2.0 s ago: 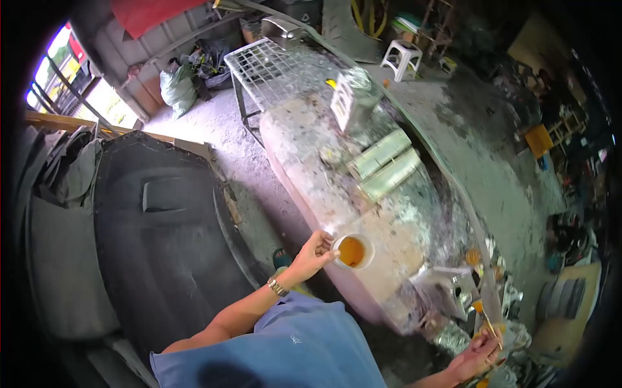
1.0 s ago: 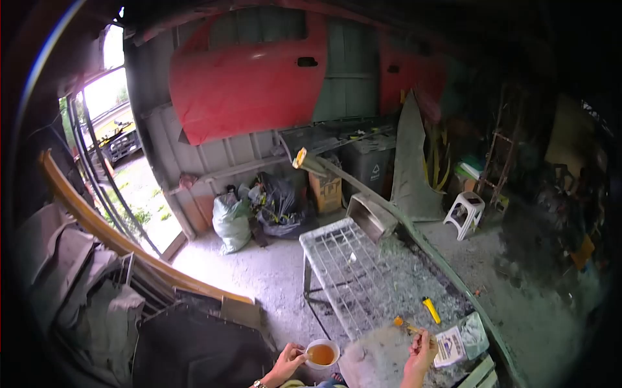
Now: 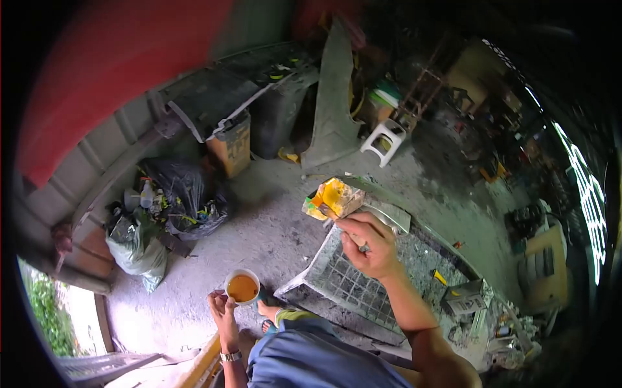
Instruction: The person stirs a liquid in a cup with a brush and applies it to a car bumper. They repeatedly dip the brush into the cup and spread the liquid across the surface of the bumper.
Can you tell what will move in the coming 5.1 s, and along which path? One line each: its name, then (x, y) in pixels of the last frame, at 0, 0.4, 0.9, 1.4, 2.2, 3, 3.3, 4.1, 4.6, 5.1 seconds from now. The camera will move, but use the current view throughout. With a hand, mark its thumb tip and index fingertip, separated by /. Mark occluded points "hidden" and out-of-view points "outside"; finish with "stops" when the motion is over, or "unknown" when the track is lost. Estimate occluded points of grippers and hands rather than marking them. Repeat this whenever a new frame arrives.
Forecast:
translucent plastic cup: (242, 287) (240, 226) (254, 208) (243, 192) (246, 185) (248, 181) (250, 164) (278, 162) (268, 188) (262, 185)
small wooden-handled paintbrush: (338, 221) (334, 208) (316, 130) (312, 131) (307, 132) (280, 126) (247, 150) (285, 155) (308, 158) (295, 154)
left hand: (230, 298)/(223, 292) (225, 228)/(221, 224) (242, 201)/(245, 196) (230, 185)/(233, 184) (235, 178)/(238, 178) (239, 178)/(245, 175) (239, 163)/(248, 159) (269, 163)/(276, 159) (258, 188)/(263, 183) (252, 187)/(259, 182)
right hand: (348, 233)/(346, 220) (346, 227)/(343, 214) (327, 126)/(330, 128) (313, 144)/(319, 144) (306, 131)/(311, 130) (283, 123)/(285, 120) (241, 157)/(246, 151) (288, 155)/(287, 149) (308, 155)/(314, 154) (302, 155)/(306, 153)

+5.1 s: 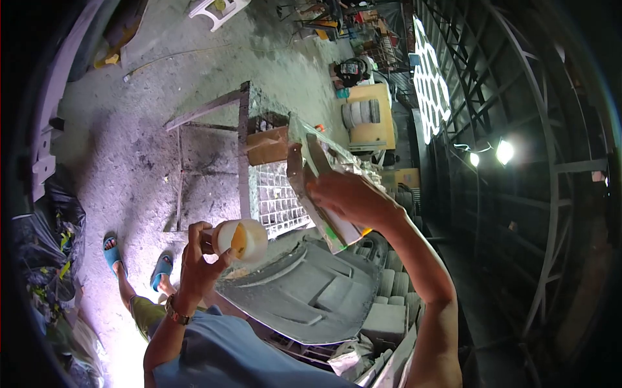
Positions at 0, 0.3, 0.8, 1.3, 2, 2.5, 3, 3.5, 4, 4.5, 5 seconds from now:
translucent plastic cup: (240, 241) (252, 243) (237, 243) (236, 243) (259, 253) (265, 262) (269, 276) (257, 255) (247, 121) (272, 84) (279, 68)
small wooden-handled paintbrush: (350, 232) (359, 246) (311, 180) (314, 141) (369, 255) (387, 267) (374, 259) (369, 276) (397, 292) (380, 280) (384, 233)
left hand: (233, 253)/(212, 228) (244, 254)/(224, 228) (230, 255)/(211, 229) (228, 256)/(208, 228) (250, 262)/(232, 237) (254, 271)/(237, 248) (266, 291)/(243, 272) (249, 267)/(230, 251) (236, 113)/(229, 102) (267, 67)/(261, 67) (282, 51)/(278, 55)
right hand: (319, 200)/(322, 194) (358, 259)/(361, 250) (302, 164)/(312, 163) (311, 135)/(316, 135) (372, 273)/(376, 268) (381, 284)/(390, 277) (364, 275)/(378, 268) (372, 283)/(377, 278) (416, 295)/(408, 293) (405, 287)/(394, 291) (421, 245)/(405, 255)

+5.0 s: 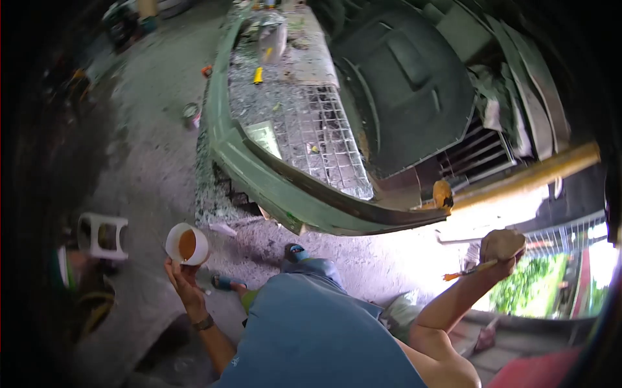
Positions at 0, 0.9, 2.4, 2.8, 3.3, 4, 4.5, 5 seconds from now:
translucent plastic cup: (188, 244) (117, 192) (185, 62) (201, 65) (204, 60) (198, 55) stops
small wooden-handled paintbrush: (472, 270) (139, 145) (180, 53) (193, 70) (215, 111) (214, 110) (209, 122) (205, 104)
left hand: (173, 263)/(174, 253) (103, 194)/(110, 190) (177, 61)/(186, 56) (195, 62)/(204, 57) (199, 54)/(204, 53) (193, 48)/(199, 48) stops
right hand: (512, 263)/(502, 258) (147, 145)/(148, 142) (176, 56)/(179, 56) (189, 74)/(192, 75) (204, 115)/(208, 115) (206, 116)/(207, 117) (199, 127)/(202, 127) (195, 108)/(198, 108)

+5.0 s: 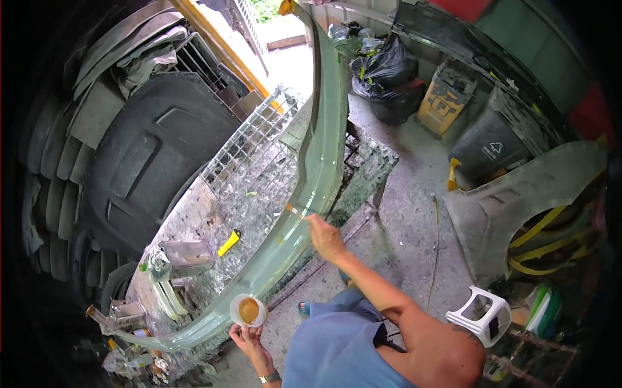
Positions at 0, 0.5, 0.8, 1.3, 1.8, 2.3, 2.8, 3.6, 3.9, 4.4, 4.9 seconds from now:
translucent plastic cup: (248, 311) (252, 308) (254, 311) (251, 314) (233, 332) (227, 340) (229, 328) (224, 321) (217, 329) (216, 338) (221, 336)
small wooden-handled paintbrush: (301, 214) (304, 215) (315, 162) (314, 180) (278, 249) (289, 225) (235, 307) (240, 297) (252, 269) (241, 286) (279, 238)
left hand: (242, 326)/(239, 323) (244, 324)/(241, 321) (246, 325)/(243, 323) (243, 330)/(241, 326) (227, 345)/(225, 341) (220, 352)/(220, 349) (224, 338)/(218, 334) (221, 331)/(210, 327) (211, 340)/(205, 336) (209, 349)/(206, 344) (213, 347)/(210, 342)
right hand: (313, 225)/(312, 219) (317, 222)/(312, 214) (323, 186)/(321, 174) (323, 198)/(321, 192) (282, 263)/(280, 256) (293, 241)/(294, 235) (247, 313)/(246, 308) (250, 297)/(250, 295) (261, 269)/(263, 266) (247, 297)/(249, 294) (288, 240)/(291, 239)

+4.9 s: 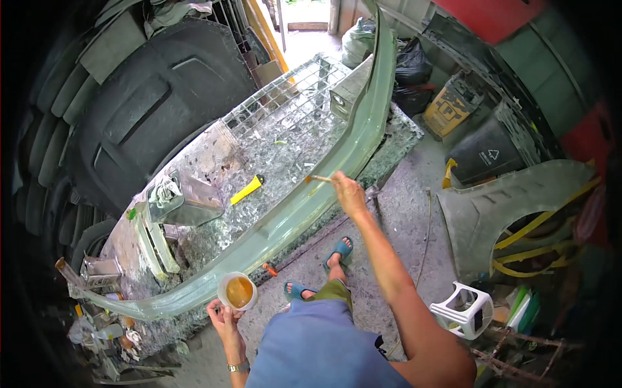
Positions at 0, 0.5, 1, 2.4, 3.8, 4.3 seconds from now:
translucent plastic cup: (237, 291) (235, 299) (238, 293) (238, 305) (239, 287) (231, 295)
small wooden-handled paintbrush: (323, 178) (281, 220) (301, 201) (266, 241) (296, 211) (265, 245)
left hand: (226, 306)/(220, 301) (227, 313)/(220, 307) (228, 309)/(222, 304) (230, 319)/(224, 314) (229, 303)/(225, 298) (224, 311)/(220, 306)
right hand: (334, 181)/(335, 182) (281, 234)/(286, 229) (311, 202)/(314, 200) (270, 250)/(273, 246) (295, 221)/(299, 217) (268, 247)/(271, 245)

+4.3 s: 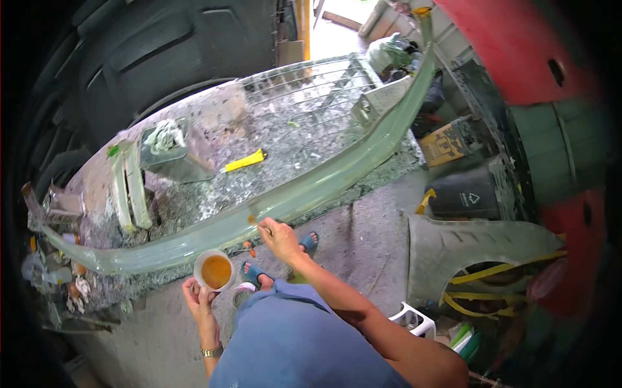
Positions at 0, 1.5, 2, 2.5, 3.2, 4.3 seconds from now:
translucent plastic cup: (214, 271) (211, 267) (223, 260) (224, 263) (267, 237) (318, 240)
small wooden-handled paintbrush: (259, 225) (261, 217) (262, 209) (277, 211) (351, 195) (397, 136)
left hand: (204, 287)/(198, 280) (202, 283)/(195, 277) (211, 277)/(202, 270) (213, 280)/(206, 271) (254, 249)/(242, 238) (310, 252)/(297, 248)
right hand: (261, 228)/(265, 226) (258, 226)/(261, 225) (267, 210)/(266, 206) (286, 210)/(284, 206) (359, 204)/(357, 199) (394, 150)/(394, 141)

